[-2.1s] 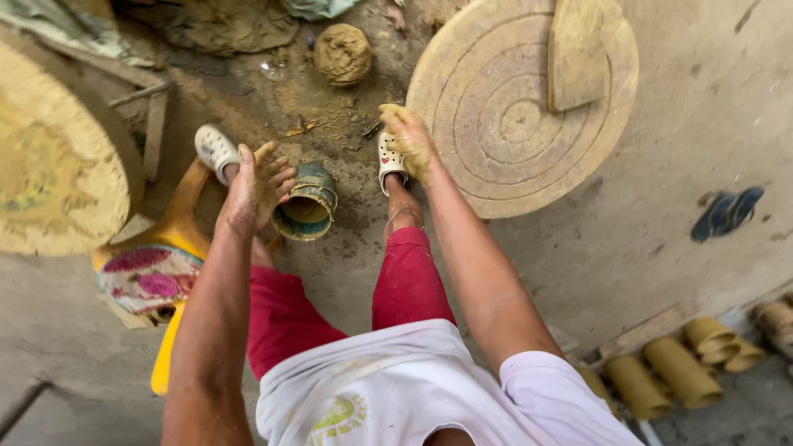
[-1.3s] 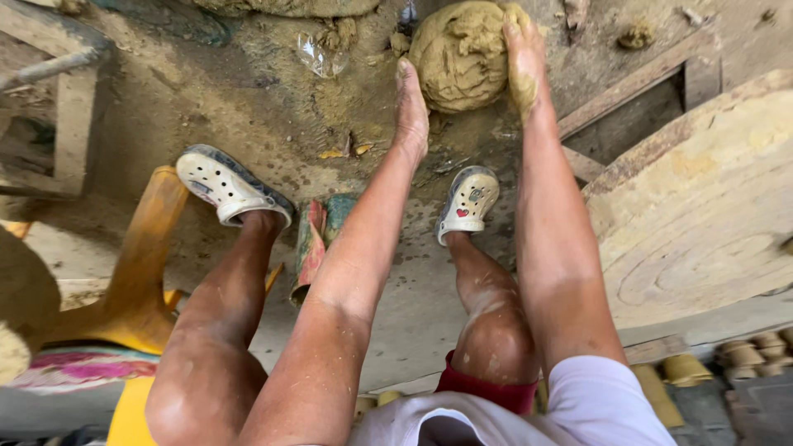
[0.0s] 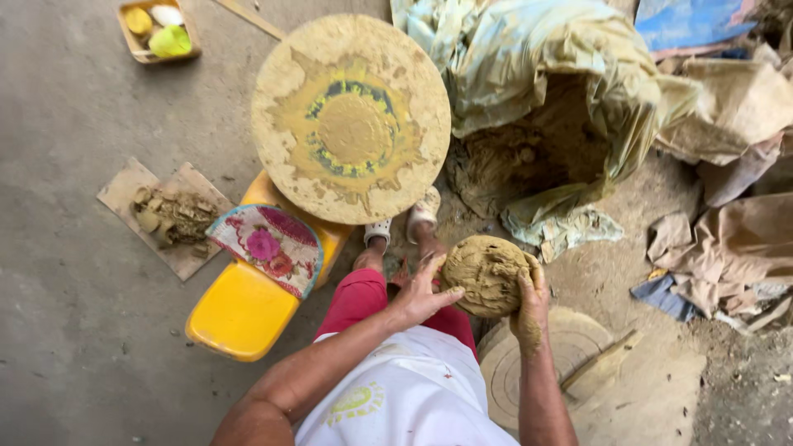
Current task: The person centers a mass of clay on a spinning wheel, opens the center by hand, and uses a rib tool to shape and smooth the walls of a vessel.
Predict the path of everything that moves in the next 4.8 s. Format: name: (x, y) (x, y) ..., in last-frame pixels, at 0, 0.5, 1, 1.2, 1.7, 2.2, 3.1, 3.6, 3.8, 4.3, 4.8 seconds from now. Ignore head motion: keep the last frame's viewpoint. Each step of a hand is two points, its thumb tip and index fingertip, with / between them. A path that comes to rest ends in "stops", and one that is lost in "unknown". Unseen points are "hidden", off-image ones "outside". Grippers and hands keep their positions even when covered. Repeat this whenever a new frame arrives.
lump of ochre clay: (486, 275) (470, 215) (421, 157) (391, 132) (347, 71) (334, 60) (334, 60) (334, 65) (336, 65) (333, 53) (331, 66)
round clay-stained pottery wheel: (351, 120) (351, 120) (351, 120) (351, 120) (351, 120) (351, 120) (351, 120) (351, 120) (351, 120) (357, 60) (368, 71)
left hand: (462, 293)/(444, 253) (447, 232)/(427, 196) (396, 162)/(386, 141) (366, 137)/(356, 116) (323, 71)/(319, 55) (283, 74)/(278, 51) (260, 38)/(261, 22) (339, 74)/(348, 48) (342, 74)/(350, 44) (263, 14)/(249, 4) (286, 124)/(291, 129)
right hand: (518, 272)/(521, 253) (510, 210)/(514, 194) (455, 159)/(465, 147) (421, 144)/(435, 134) (373, 88)/(390, 79) (387, 103)/(406, 98) (408, 107)/(409, 104) (354, 78)/(373, 65) (352, 80)/(373, 68) (351, 56)/(373, 37) (391, 36)/(400, 12)

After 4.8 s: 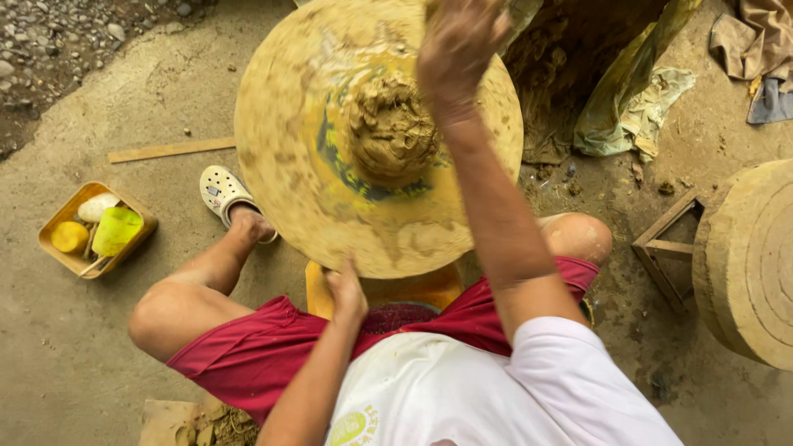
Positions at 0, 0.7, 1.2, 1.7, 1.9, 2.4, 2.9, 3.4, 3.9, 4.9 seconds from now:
lump of ochre clay: (390, 126) (390, 126) (392, 157) (392, 164) (397, 156) (401, 155) (389, 164) (393, 152) (392, 147) (385, 138)
round clay-stained pottery wheel: (379, 134) (392, 146) (389, 165) (386, 170) (391, 163) (394, 163) (387, 175) (387, 167) (387, 155) (379, 140)
left hand: (343, 251)/(346, 253) (390, 276)/(400, 275) (399, 277)/(415, 281) (401, 285)/(418, 286) (395, 282)/(407, 280) (312, 257)/(302, 250) (285, 234)/(250, 232) (286, 208)/(241, 195) (283, 197)/(254, 193) (305, 236)/(291, 243)
right hand: (421, 54)/(417, 17) (394, 55)/(405, 26) (376, 115)/(396, 67) (388, 80)/(391, 51) (390, 92)/(403, 66) (382, 108)/(382, 76) (375, 100)/(385, 66) (403, 147)/(434, 102) (397, 147)/(414, 92) (397, 133)/(417, 82)

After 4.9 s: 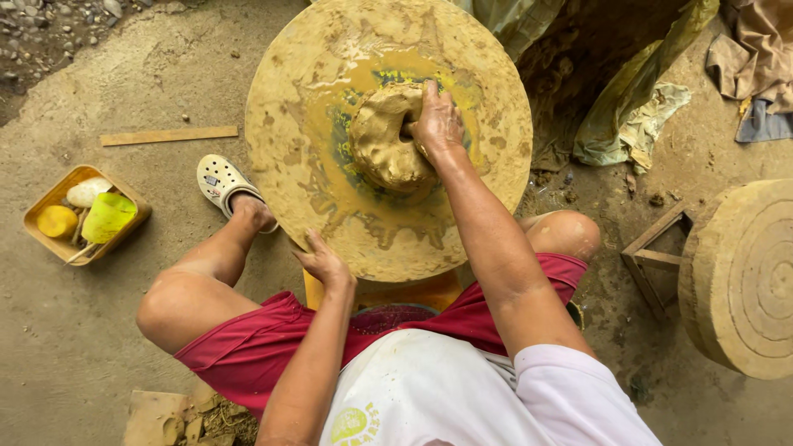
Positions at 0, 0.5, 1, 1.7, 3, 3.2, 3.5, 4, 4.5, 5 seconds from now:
left hand: (308, 230)/(293, 236) (288, 214)/(273, 219) (331, 255)/(328, 254) (328, 254)/(316, 253) (282, 240)/(280, 227) (297, 246)/(290, 235) (332, 268)/(331, 261) (302, 250)/(298, 243) (346, 266)/(335, 266) (334, 270)/(330, 262)
right hand: (408, 132)/(432, 82) (404, 138)/(454, 83) (424, 121)/(432, 104) (420, 128)/(438, 100) (406, 142)/(456, 75) (410, 144)/(443, 95) (430, 119)/(428, 98) (408, 141)/(438, 79) (414, 140)/(422, 73) (423, 123)/(423, 85)

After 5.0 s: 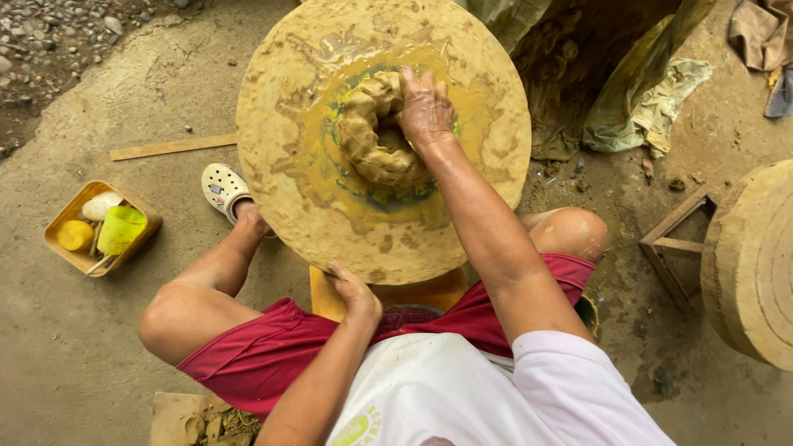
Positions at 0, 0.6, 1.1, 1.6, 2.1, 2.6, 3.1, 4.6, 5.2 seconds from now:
lump of ochre clay: (387, 130) (385, 140) (386, 136) (387, 137) (392, 141) (396, 137) (391, 117) (393, 123) (396, 116)
left hand: (332, 262)/(330, 255) (289, 249)/(295, 242) (301, 250)/(297, 254) (328, 254)/(323, 244) (409, 276)/(414, 278) (263, 159)/(210, 154) (340, 246)/(323, 239) (251, 183)/(240, 187) (261, 198)/(249, 197)
right hand: (410, 109)/(406, 70) (394, 129)/(407, 75) (389, 138)/(402, 56) (399, 150)/(388, 69) (405, 134)/(397, 58) (459, 123)/(449, 109) (446, 151)/(445, 126) (442, 162)/(438, 142) (437, 159)/(438, 138)

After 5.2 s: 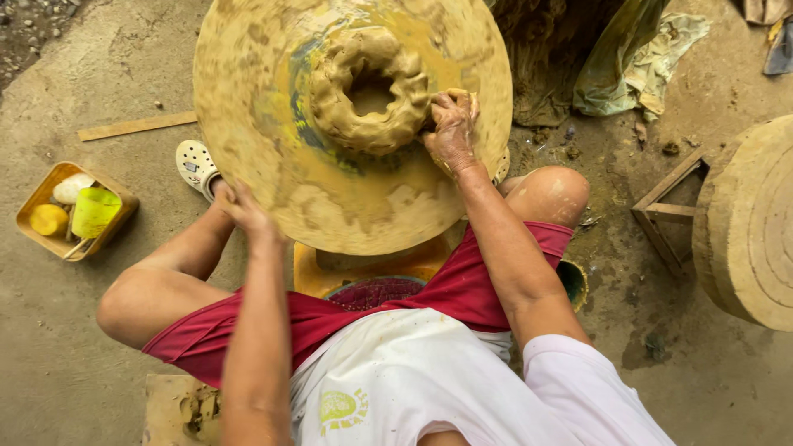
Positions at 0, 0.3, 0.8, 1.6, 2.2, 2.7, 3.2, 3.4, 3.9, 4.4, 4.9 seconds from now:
lump of ochre clay: (370, 90) (367, 92) (365, 82) (365, 86) (386, 87) stops
round clay-stained pottery wheel: (353, 103) (351, 107) (353, 104) (349, 102) (373, 96) (373, 96) (373, 96) (373, 96) (373, 96) (373, 96) (361, 95)
left hand: (237, 183)/(228, 182) (262, 191)/(238, 197) (335, 235)/(333, 227) (322, 231)/(296, 221) (305, 249)/(271, 245) (296, 263)/(262, 256) (294, 254)/(261, 239) (294, 237)/(266, 214) (270, 247)/(247, 226) (260, 241)/(232, 224) (220, 127)/(197, 132)
right hand: (420, 135)/(420, 112) (425, 135)/(420, 112) (424, 125)/(418, 103) (420, 133)/(418, 107) (513, 106)/(490, 114) outside (675, 176)/(690, 149) (683, 295)/(686, 300) (517, 282)/(517, 281) (535, 282)/(532, 277) (564, 140)/(554, 110)

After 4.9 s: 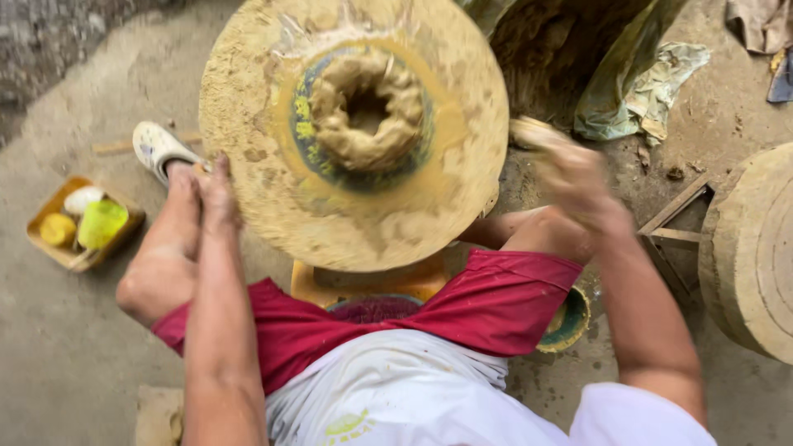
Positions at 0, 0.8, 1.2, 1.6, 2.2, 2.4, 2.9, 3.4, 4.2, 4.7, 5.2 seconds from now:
lump of ochre clay: (365, 110) (361, 119) (363, 119) (363, 118) (366, 120) (363, 121) (363, 125) stops
round clay-stained pottery wheel: (353, 124) (347, 124) (346, 127) (346, 127) (359, 133) (356, 130) (353, 135) (357, 140) (357, 143) (351, 144) (357, 139)
left hand: (221, 151)/(200, 157) (391, 282)/(394, 267) (394, 283)/(398, 271) (387, 280)/(391, 271) (273, 211)/(245, 224) (319, 234)/(276, 242) (289, 237)/(267, 240) (250, 217)/(238, 219) (209, 147)/(198, 149) (292, 248)/(269, 255) (241, 187)/(221, 196)
right hand: (532, 156)/(522, 130) (375, 107)/(392, 75) (377, 108)/(398, 72) (376, 108)/(398, 71) (375, 112)/(396, 74) (370, 112)/(393, 72) (371, 111)/(393, 78) (379, 113)/(400, 76) (372, 121)/(393, 88) (380, 116)/(396, 84) (385, 113)/(398, 81)

